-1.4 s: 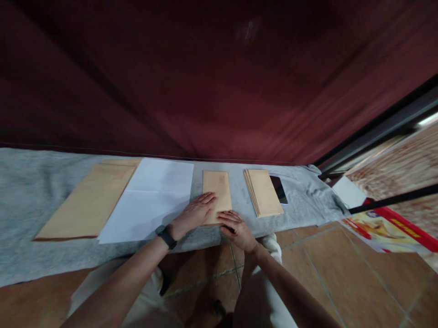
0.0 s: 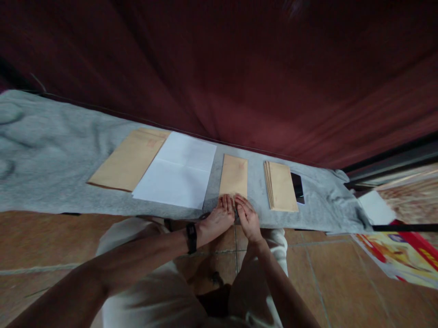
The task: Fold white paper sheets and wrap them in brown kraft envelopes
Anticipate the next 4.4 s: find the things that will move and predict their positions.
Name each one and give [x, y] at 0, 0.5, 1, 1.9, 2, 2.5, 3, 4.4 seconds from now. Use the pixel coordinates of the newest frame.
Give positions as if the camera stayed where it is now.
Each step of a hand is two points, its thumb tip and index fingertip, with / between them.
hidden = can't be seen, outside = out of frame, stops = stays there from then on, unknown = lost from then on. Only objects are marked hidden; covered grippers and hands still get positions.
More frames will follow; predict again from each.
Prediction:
right hand: [239, 207]/[232, 200] [241, 217]/[239, 203] [245, 216]/[242, 203] [244, 204]/[241, 205] stops

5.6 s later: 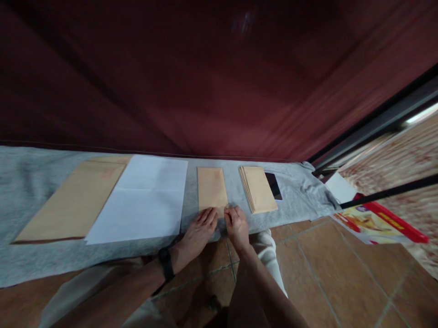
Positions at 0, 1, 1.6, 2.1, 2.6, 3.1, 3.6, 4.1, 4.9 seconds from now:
left hand: [208, 225]/[217, 217] [212, 225]/[215, 209] [227, 190]/[225, 178] [221, 184]/[216, 172] [216, 194]/[209, 181] [209, 213]/[206, 197] [213, 243]/[219, 223] [208, 239]/[214, 222] [214, 243]/[217, 222]
right hand: [226, 214]/[222, 213] [219, 229]/[223, 211] [219, 226]/[223, 210] [220, 227]/[224, 210] [219, 228]/[223, 211] [221, 228]/[224, 210] [221, 230]/[224, 211] [210, 238]/[210, 218] [222, 233]/[222, 216]

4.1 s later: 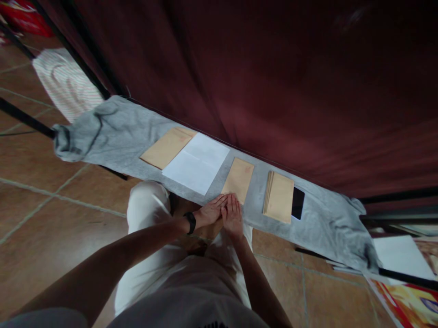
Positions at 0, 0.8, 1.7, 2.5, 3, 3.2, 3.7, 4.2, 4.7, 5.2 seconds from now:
left hand: [221, 210]/[230, 202] [224, 215]/[232, 201] [224, 212]/[228, 199] [242, 193]/[245, 183] [248, 184]/[251, 174] [249, 180]/[250, 171] [248, 177]/[249, 168] [244, 178]/[244, 168] [240, 184]/[241, 174] [236, 190]/[238, 180]
right hand: [223, 209]/[229, 196] [232, 212]/[237, 199] [231, 210]/[236, 198] [233, 210]/[238, 199] stops

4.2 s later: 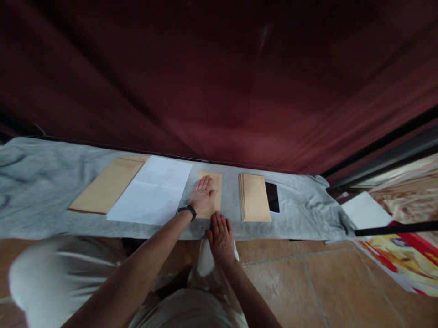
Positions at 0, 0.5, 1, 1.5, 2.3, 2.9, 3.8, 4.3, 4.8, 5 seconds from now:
small brown kraft envelope: [209, 194] [208, 194] [209, 193] [208, 193] [208, 193] [209, 193] [209, 193] [212, 193] [221, 188] [214, 193]
left hand: [214, 191]/[212, 180] [211, 199]/[211, 187] [208, 207]/[208, 195] [202, 233]/[208, 220] [200, 232]/[203, 218] [206, 224]/[208, 209] [199, 213]/[198, 200] [210, 216]/[209, 206] [213, 212]/[214, 209] [216, 217]/[215, 213]
right hand: [210, 231]/[213, 216] [210, 232]/[213, 217] [210, 232]/[213, 217] [210, 231]/[211, 216] [210, 232]/[212, 218] [212, 233]/[212, 218] [212, 232]/[213, 218] [216, 221]/[213, 209] [230, 211]/[226, 211] [222, 215]/[220, 215]

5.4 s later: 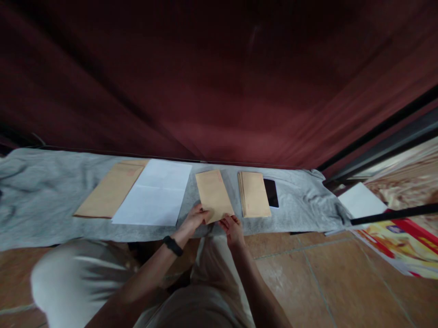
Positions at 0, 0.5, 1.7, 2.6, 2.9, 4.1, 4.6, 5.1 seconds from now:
small brown kraft envelope: [214, 194] [213, 193] [213, 192] [213, 193] [214, 193] [214, 193] [198, 185] [204, 194]
left hand: [213, 213]/[211, 209] [207, 209]/[206, 202] [223, 200]/[225, 188] [223, 196]/[225, 185] [219, 207]/[222, 196] [206, 216]/[210, 207] [204, 201]/[204, 207] [210, 212]/[207, 217]

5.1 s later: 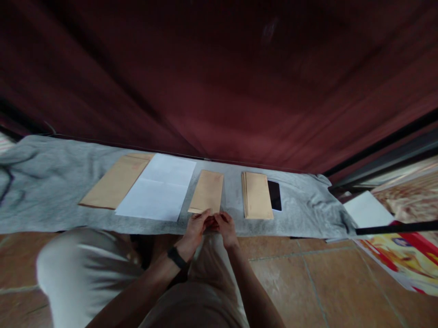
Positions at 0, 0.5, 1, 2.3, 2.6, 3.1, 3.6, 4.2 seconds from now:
left hand: [212, 210]/[209, 215] [207, 212]/[200, 213] [208, 213]/[202, 213] [201, 213]/[200, 210] [222, 227]/[222, 212] [222, 235]/[220, 213] [222, 238]/[220, 214] [219, 239]/[220, 216]
right hand: [215, 213]/[214, 216] [221, 213]/[221, 217] [224, 214]/[225, 213] [218, 229]/[217, 216] [218, 231]/[218, 217] [221, 231]/[219, 216] stops

